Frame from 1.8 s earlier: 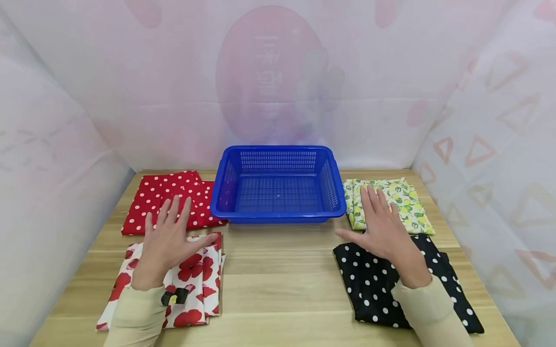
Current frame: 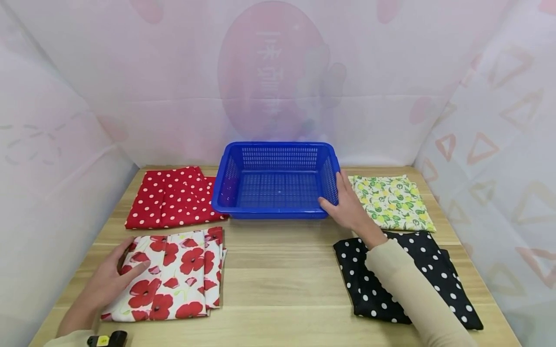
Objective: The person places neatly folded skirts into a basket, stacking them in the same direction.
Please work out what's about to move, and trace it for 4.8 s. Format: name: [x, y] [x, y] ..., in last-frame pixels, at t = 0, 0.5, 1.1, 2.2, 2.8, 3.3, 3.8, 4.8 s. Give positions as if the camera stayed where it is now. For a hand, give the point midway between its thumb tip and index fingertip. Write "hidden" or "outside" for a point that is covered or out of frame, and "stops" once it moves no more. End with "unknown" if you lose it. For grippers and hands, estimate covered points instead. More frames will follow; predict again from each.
white skirt with red poppies: [169, 273] [170, 274] [185, 275] [240, 271] [262, 269] [268, 269] [262, 268] [262, 267]
left hand: [135, 246] [138, 248] [154, 248] [210, 245] [230, 242] [233, 241] [213, 237] [220, 248]

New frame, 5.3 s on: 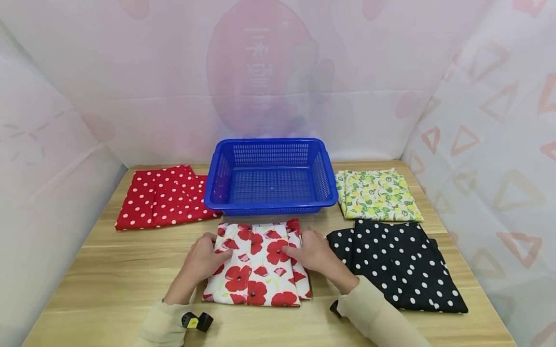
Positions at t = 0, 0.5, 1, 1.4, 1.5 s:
white skirt with red poppies: [258, 262] [258, 262] [258, 265] [260, 249] [262, 239]
left hand: [218, 246] [218, 243] [217, 246] [215, 229] [215, 219]
right hand: [284, 244] [281, 243] [278, 242] [283, 225] [285, 214]

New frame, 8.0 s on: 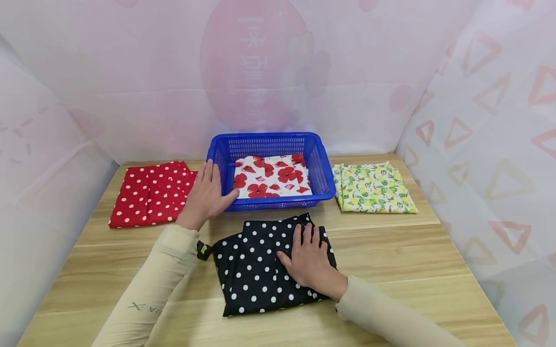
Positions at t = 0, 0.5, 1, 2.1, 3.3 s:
right hand: [282, 237] [290, 225] [317, 218] [311, 238] [310, 239]

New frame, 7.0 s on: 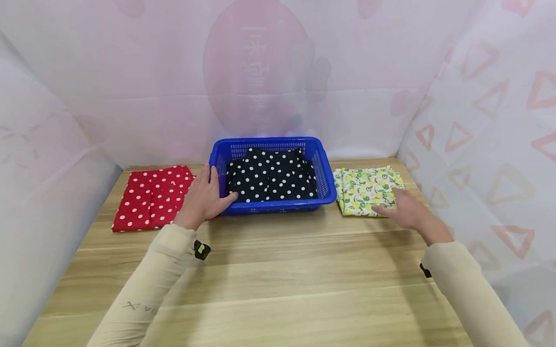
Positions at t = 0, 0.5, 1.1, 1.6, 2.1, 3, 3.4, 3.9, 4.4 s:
lemon-print skirt: [374, 192] [373, 191] [372, 192] [372, 191] [371, 192] [366, 212] [363, 226] [353, 242] [333, 251]
right hand: [374, 197] [378, 194] [373, 199] [374, 195] [378, 193] [376, 211] [376, 223] [368, 238] [349, 248]

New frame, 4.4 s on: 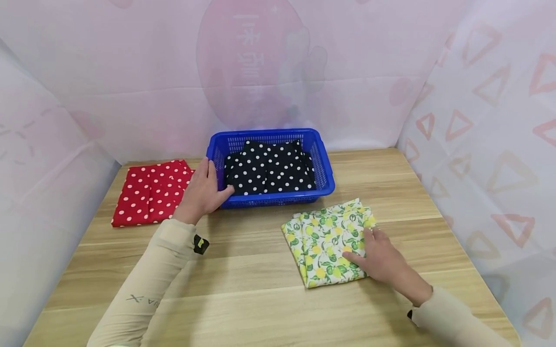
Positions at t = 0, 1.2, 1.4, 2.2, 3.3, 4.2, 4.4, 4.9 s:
lemon-print skirt: [331, 243] [298, 249] [299, 249] [301, 248] [302, 248] [303, 254] [301, 253] [293, 224]
right hand: [347, 240] [316, 243] [322, 232] [328, 228] [323, 228] [317, 230] [317, 228] [316, 196]

